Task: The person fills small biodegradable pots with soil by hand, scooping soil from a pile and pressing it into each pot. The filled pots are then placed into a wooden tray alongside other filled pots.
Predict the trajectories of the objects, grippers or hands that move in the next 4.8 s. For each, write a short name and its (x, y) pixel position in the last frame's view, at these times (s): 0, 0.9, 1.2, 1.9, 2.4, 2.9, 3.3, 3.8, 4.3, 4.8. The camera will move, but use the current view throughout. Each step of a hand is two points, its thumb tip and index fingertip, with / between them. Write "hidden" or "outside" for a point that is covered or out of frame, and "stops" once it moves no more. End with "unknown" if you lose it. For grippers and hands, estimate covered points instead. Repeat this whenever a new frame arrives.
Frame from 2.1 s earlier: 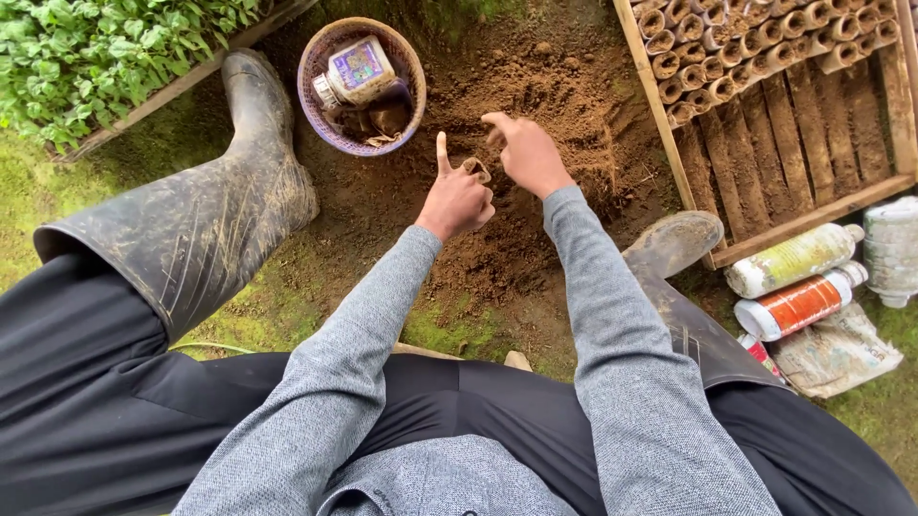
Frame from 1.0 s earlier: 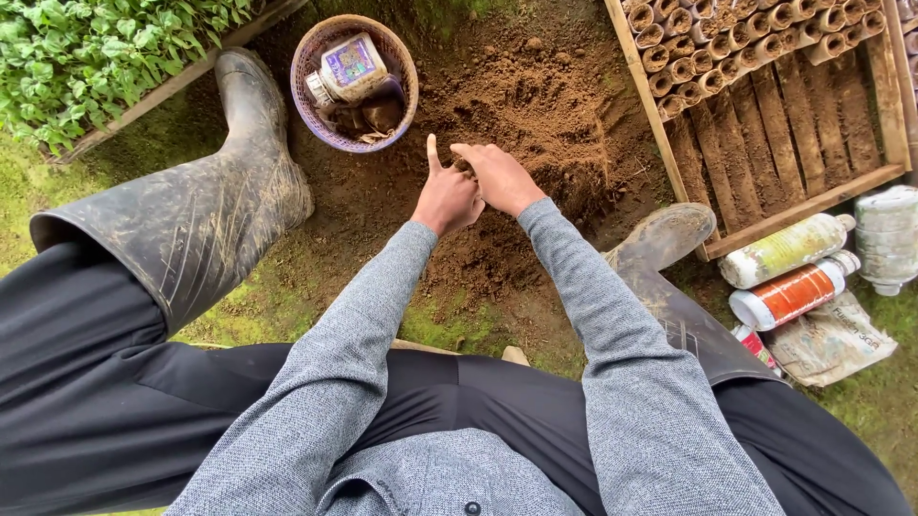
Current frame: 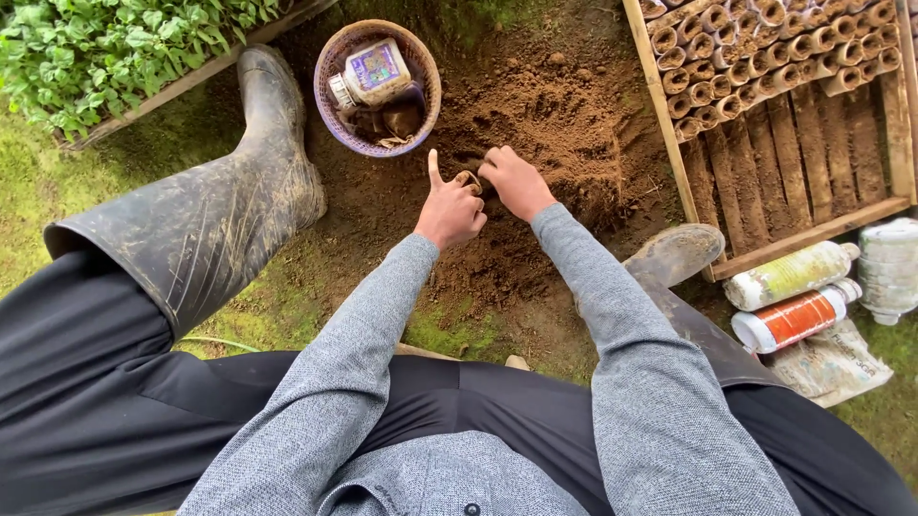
small brown biodegradable pot: (468, 183) (460, 187) (444, 197) (484, 180) (480, 188) (475, 173) (463, 177) (436, 178) (471, 174) (502, 171)
left hand: (473, 211)/(473, 207) (469, 209)/(468, 209) (454, 218)/(453, 214) (487, 206)/(488, 202) (489, 212)/(488, 207) (451, 157)/(477, 161) (450, 152)/(469, 170) (432, 157)/(441, 171) (472, 152)/(473, 167) (503, 146)/(512, 157)
right hand: (493, 177)/(488, 174) (490, 160)/(465, 142) (462, 195)/(454, 176) (497, 192)/(484, 168) (500, 194)/(482, 174) (492, 182)/(487, 164) (490, 166)/(490, 153) (481, 174)/(480, 167) (476, 168)/(472, 154) (500, 180)/(502, 166)

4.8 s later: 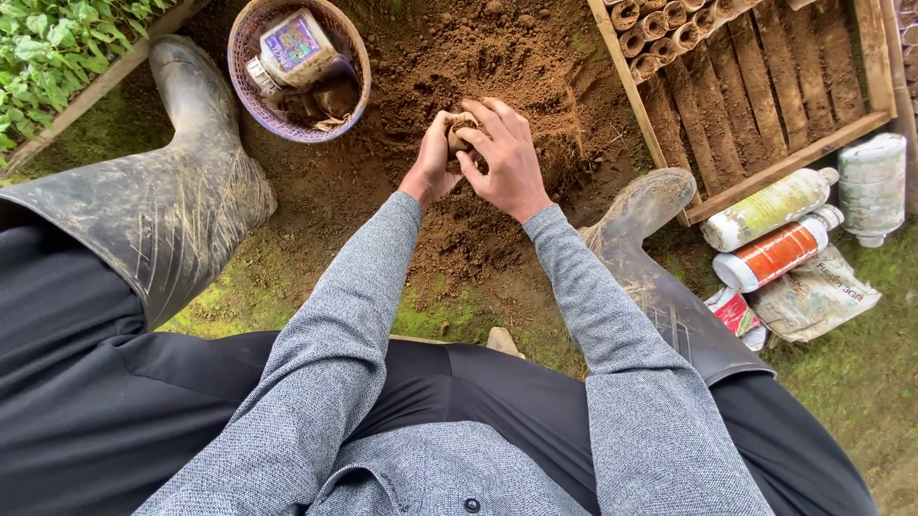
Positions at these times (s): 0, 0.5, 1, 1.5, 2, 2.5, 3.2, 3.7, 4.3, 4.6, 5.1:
small brown biodegradable pot: (460, 139) (457, 144) (460, 138) (462, 137) (461, 135) (449, 134) (375, 160) (421, 145) (455, 132) (453, 131) (448, 126)
left hand: (458, 113)/(469, 124) (461, 116)/(471, 133) (462, 111)/(467, 135) (464, 111)/(474, 128) (463, 111)/(476, 127) (453, 110)/(460, 129) (372, 138)/(381, 152) (418, 125)/(422, 140) (456, 108)/(462, 123) (454, 112)/(458, 123) (449, 103)/(461, 115)
right hand: (459, 148)/(458, 132) (485, 134)/(474, 130) (477, 137)/(477, 131) (470, 143)/(474, 140) (468, 143)/(471, 135) (451, 142)/(456, 133) (415, 169)/(406, 138) (435, 128)/(427, 120) (449, 160)/(451, 127) (448, 158)/(448, 126) (444, 152)/(446, 115)

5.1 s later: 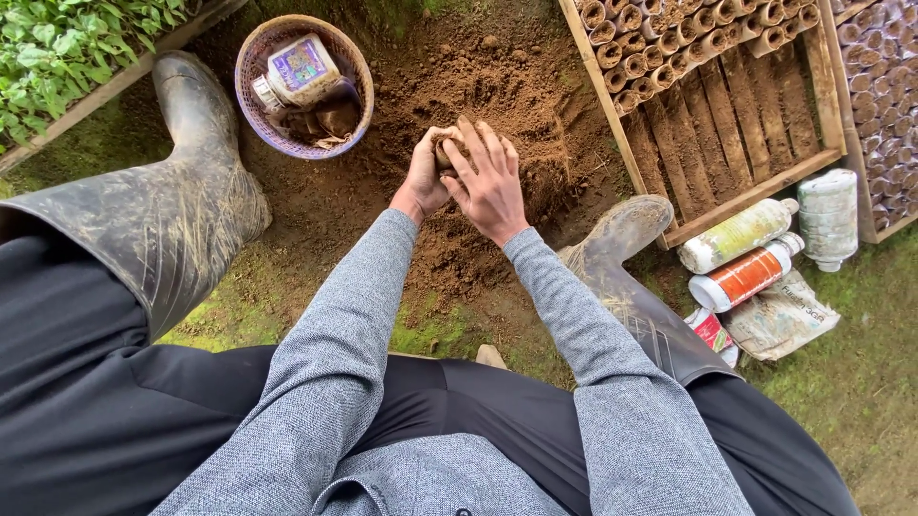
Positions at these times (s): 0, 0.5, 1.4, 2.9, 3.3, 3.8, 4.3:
small brown biodegradable pot: (446, 151) (445, 159) (452, 164) (412, 177) (386, 183) (437, 158) (453, 161)
left hand: (448, 129)/(458, 140) (444, 134)/(454, 146) (456, 145)/(459, 159) (409, 151)/(417, 166) (381, 163)/(388, 172) (430, 131)/(439, 144) (453, 143)/(459, 155)
right hand: (441, 175)/(443, 140) (477, 152)/(468, 131) (454, 169)/(462, 163) (438, 171)/(441, 136) (437, 172)/(436, 170) (440, 168)/(455, 126) (447, 186)/(446, 152)

